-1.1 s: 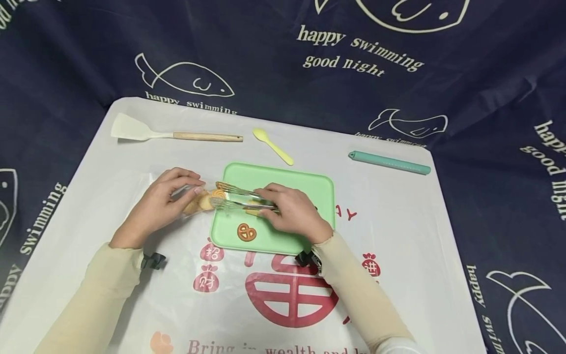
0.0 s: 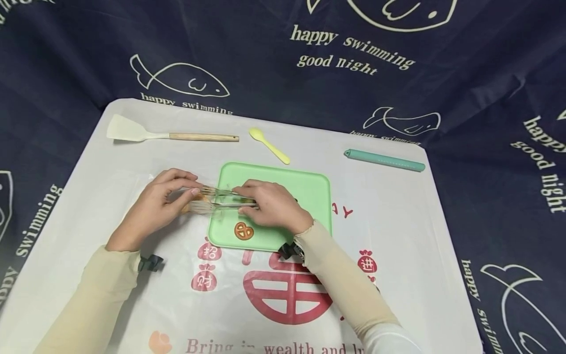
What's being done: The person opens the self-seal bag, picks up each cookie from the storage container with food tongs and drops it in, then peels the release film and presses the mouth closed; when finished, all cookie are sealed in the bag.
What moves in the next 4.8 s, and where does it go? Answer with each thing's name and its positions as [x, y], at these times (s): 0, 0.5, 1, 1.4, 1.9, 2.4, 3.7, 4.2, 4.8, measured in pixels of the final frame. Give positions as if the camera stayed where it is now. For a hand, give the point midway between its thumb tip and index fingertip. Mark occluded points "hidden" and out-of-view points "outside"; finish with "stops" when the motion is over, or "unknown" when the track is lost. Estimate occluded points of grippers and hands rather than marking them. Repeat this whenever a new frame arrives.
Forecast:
metal food tongs: [230, 200] [225, 198] [281, 205] [286, 210] [294, 207] [294, 210] [260, 202] [251, 200] [244, 201]
rectangular yellow cookie: [257, 206] [257, 206] [257, 206] [257, 206] [257, 206] [257, 206] [224, 199] [216, 198] [209, 195]
right hand: [240, 201] [237, 200] [289, 210] [297, 215] [303, 213] [303, 215] [272, 208] [265, 206] [256, 206]

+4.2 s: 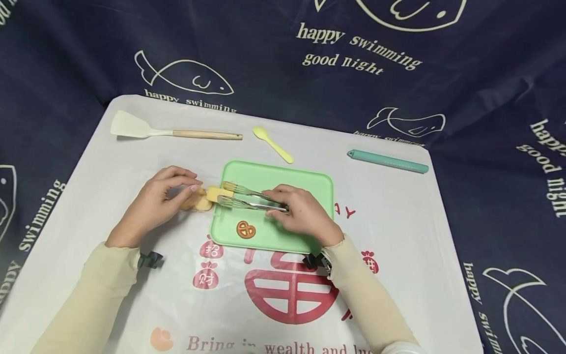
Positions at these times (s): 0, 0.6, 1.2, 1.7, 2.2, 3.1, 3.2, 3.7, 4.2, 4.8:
metal food tongs: [254, 199] [247, 199] [239, 198] [237, 196] [259, 203] [255, 191] [255, 192] [253, 187] [237, 184] [240, 181]
rectangular yellow cookie: [219, 196] [212, 193] [209, 188] [206, 185] [206, 184] stops
left hand: [201, 188] [202, 185] [201, 181] [199, 178] [203, 179] [200, 179] stops
right hand: [268, 205] [259, 205] [250, 204] [247, 202] [270, 209] [265, 196] [266, 194] [264, 190] [246, 186] [249, 183]

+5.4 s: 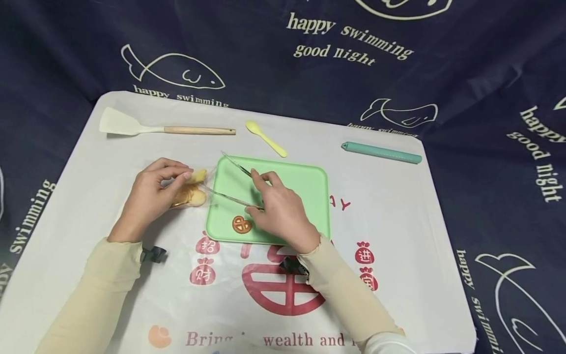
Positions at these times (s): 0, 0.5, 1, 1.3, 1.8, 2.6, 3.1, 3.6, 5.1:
metal food tongs: [243, 187] [244, 187] [256, 186] [271, 199] [274, 218] [295, 209] [286, 211] [291, 206] [273, 216]
brown pretzel cookie: [241, 224] [241, 224] [241, 224] [241, 224] [244, 222] [255, 206] [255, 206] [255, 206] [245, 207]
right hand: [254, 189] [251, 183] [268, 189] [276, 201] [286, 220] [306, 214] [299, 215] [301, 212] [285, 219]

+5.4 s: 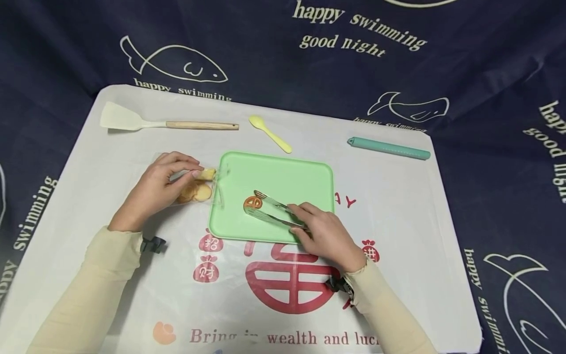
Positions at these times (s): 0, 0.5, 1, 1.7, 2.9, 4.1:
metal food tongs: [281, 213] [256, 188] [236, 188] [252, 185] [363, 221] [363, 221]
brown pretzel cookie: [253, 204] [226, 177] [205, 179] [205, 193] stops
left hand: [203, 173] [203, 172] [202, 171] [199, 175] [202, 173] [215, 164]
right hand: [293, 218] [269, 194] [249, 195] [266, 192] [376, 208] [206, 207]

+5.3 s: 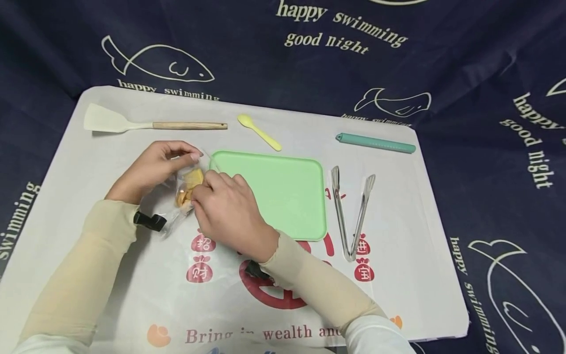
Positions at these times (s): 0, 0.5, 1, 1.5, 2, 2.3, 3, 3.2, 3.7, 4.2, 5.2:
clear self-seal bag: [187, 189] [183, 189] [200, 190] [207, 193] [208, 193] [208, 192] [209, 195] [209, 195] [205, 191] [212, 192] [231, 192]
brown pretzel cookie: hidden [190, 191] [203, 199] [203, 202] [202, 201] [203, 200] [202, 205] [202, 205] [203, 199] [207, 199] hidden
thin clear release film strip: hidden hidden hidden hidden hidden hidden hidden [235, 188] [269, 194] [383, 225] hidden
left hand: [204, 155] [199, 150] [220, 158] [226, 166] [225, 167] [221, 164] [225, 172] [225, 172] [210, 161] [217, 158] [232, 203]
right hand: [200, 201] [197, 205] [230, 170] [232, 163] [242, 166] [250, 165] [235, 168] [239, 168] [304, 194] [408, 212] [281, 180]

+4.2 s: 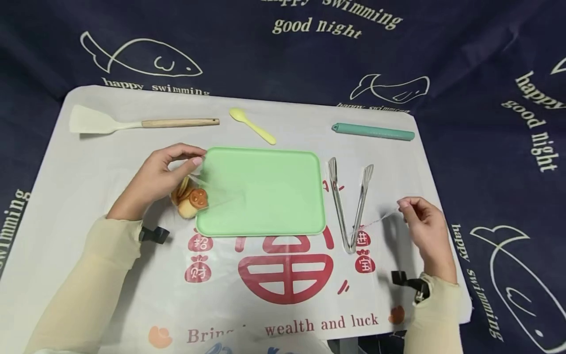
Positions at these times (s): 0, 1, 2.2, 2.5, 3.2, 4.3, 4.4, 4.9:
clear self-seal bag: [203, 191] [223, 190] [207, 157] [240, 154] [259, 162] [254, 161] [254, 162] [256, 166]
rectangular yellow cookie: hidden hidden [214, 157] [258, 160] [273, 173] [260, 170] stops
brown pretzel cookie: [198, 199] hidden [195, 172] [228, 167] [244, 175] [233, 170] stops
left hand: [207, 156] [224, 202] [177, 166] [202, 136] [222, 131] [228, 140] [229, 141] [234, 149]
right hand: [407, 203] [275, 176] [234, 121] [285, 119] [312, 139] [299, 139] [298, 140] [302, 145]

